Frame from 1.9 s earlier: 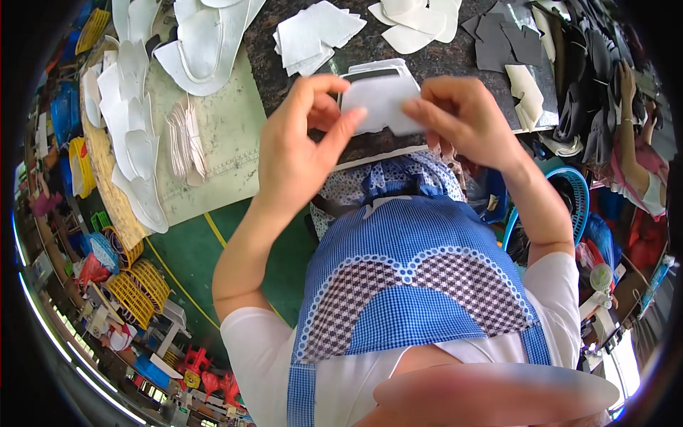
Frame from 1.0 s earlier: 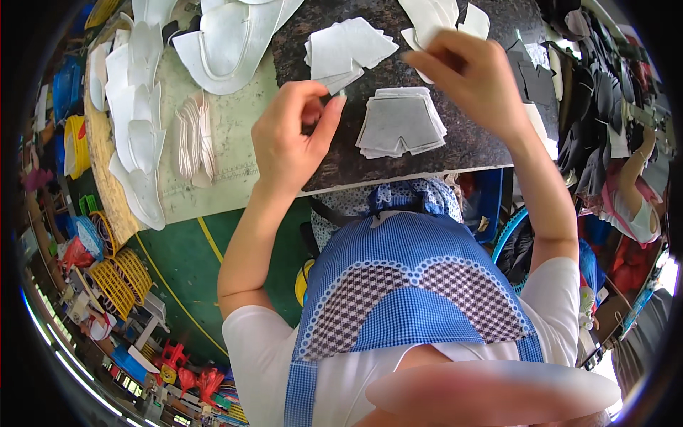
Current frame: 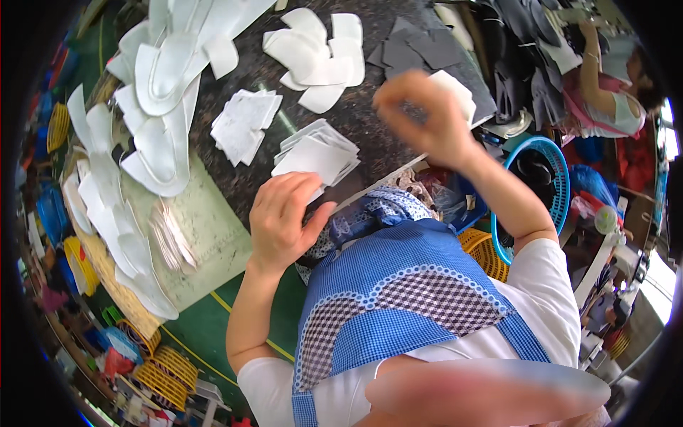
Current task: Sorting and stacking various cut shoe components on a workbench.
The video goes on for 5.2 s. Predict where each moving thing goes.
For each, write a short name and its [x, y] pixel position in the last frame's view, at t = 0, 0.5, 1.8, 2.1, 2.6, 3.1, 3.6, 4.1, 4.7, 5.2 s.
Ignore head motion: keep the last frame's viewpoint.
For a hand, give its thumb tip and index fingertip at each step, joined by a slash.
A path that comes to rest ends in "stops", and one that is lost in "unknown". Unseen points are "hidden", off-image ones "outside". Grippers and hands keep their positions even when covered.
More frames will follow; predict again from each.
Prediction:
black notched piece: [411, 53] [419, 61] [319, 187] [304, 172] [303, 165] stops
translucent notched sheet: [457, 92] [457, 92] [457, 92] [457, 92] [457, 92] [463, 73] [379, 150] [401, 207] [350, 243] [311, 171]
left hand: [327, 198]/[319, 180] [397, 138]/[396, 109] [310, 197]/[308, 213] [299, 179]/[297, 195] [251, 191]/[244, 197] [376, 151]/[366, 118] [385, 142]/[374, 140] [387, 206]/[386, 193] [328, 253]/[316, 253] [302, 180]/[260, 153]
right hand: [389, 117]/[389, 105] [430, 62]/[441, 48] [351, 171]/[366, 176] [328, 149]/[346, 150] [445, 80]/[457, 79] [454, 91]/[467, 84] [401, 138]/[391, 141] [400, 194]/[401, 209] [426, 196]/[434, 186] [334, 162]/[364, 165]

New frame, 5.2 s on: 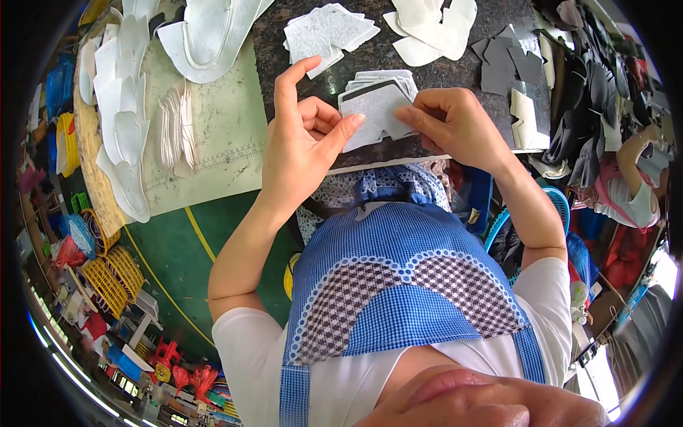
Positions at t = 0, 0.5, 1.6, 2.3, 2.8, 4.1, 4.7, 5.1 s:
black notched piece: hidden hidden hidden [566, 66] [415, 176] [389, 105] stops
cream notched piece: hidden hidden hidden hidden hidden hidden [527, 65] [547, 70]
translucent notched sheet: hidden hidden hidden hidden hidden hidden [538, 89] [506, 118]
left hand: [364, 119]/[328, 72] [357, 114]/[318, 69] [376, 150]/[381, 128] [487, 113]/[505, 77] [390, 166]/[390, 166] [395, 167]/[400, 103] [375, 124]/[372, 91] [472, 125]/[476, 105]
right hand: [401, 116]/[424, 133] [402, 107]/[444, 112] [491, 80]/[498, 71] [590, 86]/[581, 79] [446, 176]/[439, 157] [471, 82]/[477, 78] [547, 86]/[547, 86] [565, 107]/[571, 96]

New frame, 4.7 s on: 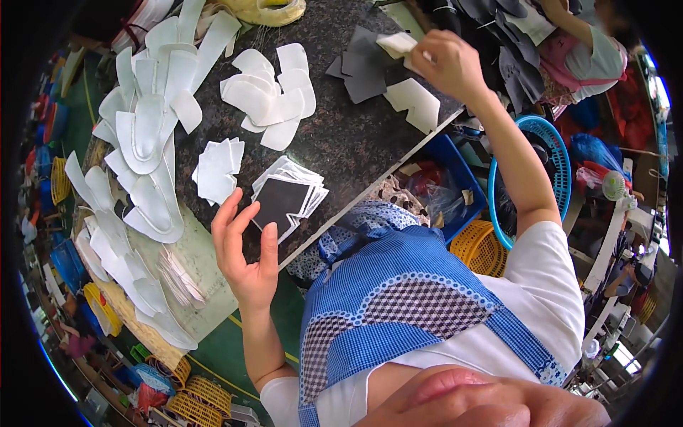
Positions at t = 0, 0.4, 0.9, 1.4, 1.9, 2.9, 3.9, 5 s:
cream notched piece: [397, 44] [396, 41] [386, 36] stops
translucent notched sheet: [414, 60] [391, 120] [348, 235] [347, 253] [327, 235] [363, 270] [287, 200] hidden
left hand: [277, 223]/[258, 203] [319, 187]/[329, 154] [347, 233]/[347, 230] [350, 257]/[332, 203] [335, 242]/[319, 232] [341, 302]/[334, 311] [278, 212]/[262, 206] [296, 216]/[252, 183]
right hand: [418, 49]/[420, 48] [421, 67]/[413, 53] [349, 222]/[351, 224] [351, 248]/[364, 256] [352, 235]/[350, 236] [427, 161]/[426, 168] [297, 191]/[326, 178] [318, 198]/[288, 142]

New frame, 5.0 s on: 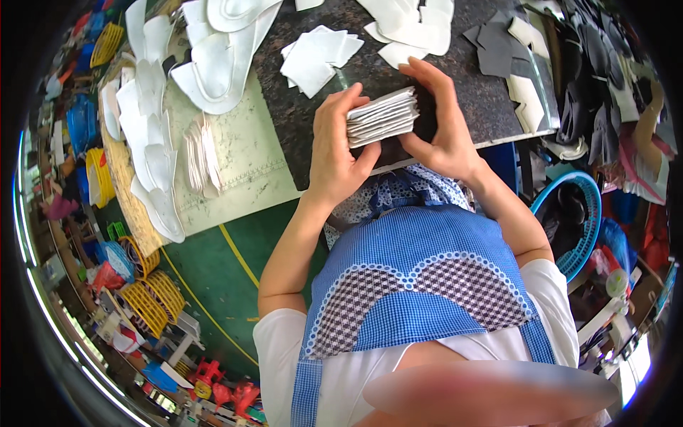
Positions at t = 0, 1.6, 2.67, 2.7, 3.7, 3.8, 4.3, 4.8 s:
stack of layered notched pieces: [381, 116] [380, 117] [233, 150] stops
white notched piece: [318, 57] [318, 57] [318, 63] [317, 63] [385, 123] stops
pile of white notched pieces: [319, 60] [319, 60] [319, 60] [319, 60] [309, 45] [307, 44] [302, 50] [307, 48]
left hand: [374, 142]/[352, 85] [387, 139]/[336, 86] [252, 152]/[223, 139] [274, 145]/[248, 127] [297, 63]/[292, 66] [293, 63]/[290, 67] [286, 69]/[287, 72] [294, 75]/[293, 75]
right hand: [410, 134]/[415, 66] [408, 150]/[408, 123] [346, 56]/[349, 51] [344, 54]/[345, 49] [418, 140]/[417, 132] [417, 141]/[418, 132] [422, 129]/[420, 122] [462, 76]/[462, 68]

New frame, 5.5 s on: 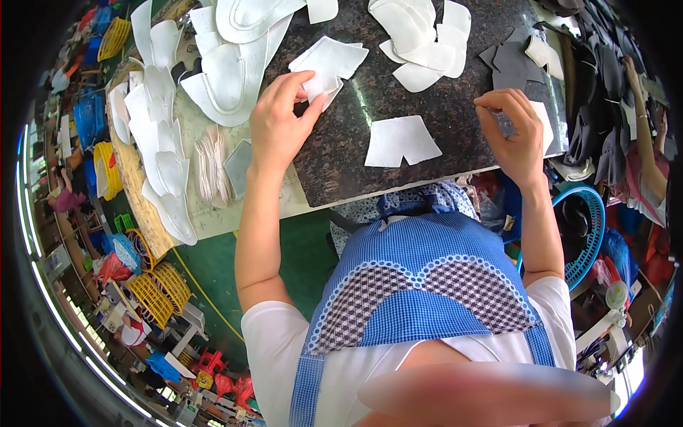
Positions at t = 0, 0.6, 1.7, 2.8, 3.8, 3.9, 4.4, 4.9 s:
black notched piece: [510, 68] [510, 68] [510, 68] [526, 90] [394, 146] stops
left hand: [322, 97]/[312, 76] [312, 98]/[300, 77] [382, 175]/[388, 164] [493, 146]/[523, 124] [382, 139]/[370, 151] [384, 141]/[369, 149] [430, 181]/[429, 137] [447, 185]/[455, 165]
right hand: [485, 112]/[485, 104] [469, 167]/[468, 161] [508, 98]/[509, 77] [566, 90]/[555, 83] [419, 136]/[432, 145] [419, 135]/[433, 143] [532, 126]/[550, 120] [529, 124]/[545, 119]

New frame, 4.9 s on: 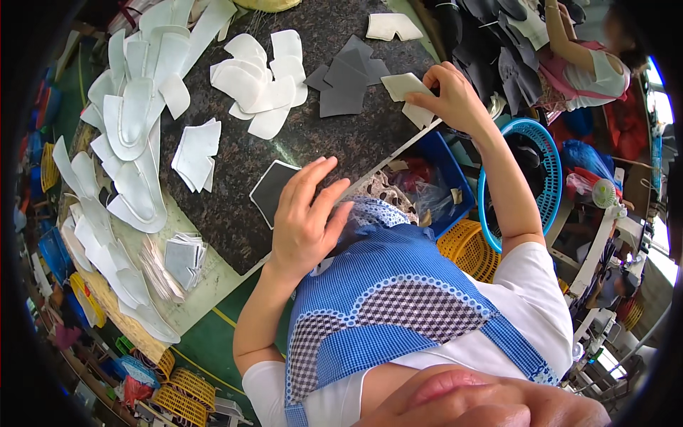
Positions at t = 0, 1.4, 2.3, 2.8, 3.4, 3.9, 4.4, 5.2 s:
translucent notched sheet: [411, 96] [331, 255] [313, 236] [280, 187] [284, 187] [284, 187] hidden hidden
white notched piece: [198, 151] [198, 151] [198, 151] [198, 151] [198, 151] [185, 126] [274, 178] hidden
left hand: [346, 204]/[342, 183] [347, 251]/[336, 228] [299, 245]/[291, 241] [277, 198]/[264, 192] [251, 197]/[222, 194] [239, 178]/[207, 171] [290, 199]/[276, 185] [342, 149]/[320, 100]
right hand: [411, 99]/[428, 85] [362, 245]/[363, 241] [349, 230]/[355, 220] [299, 174]/[322, 176] [247, 150]/[254, 137] [200, 112]/[202, 108] [321, 179]/[310, 171] [356, 111]/[353, 99]

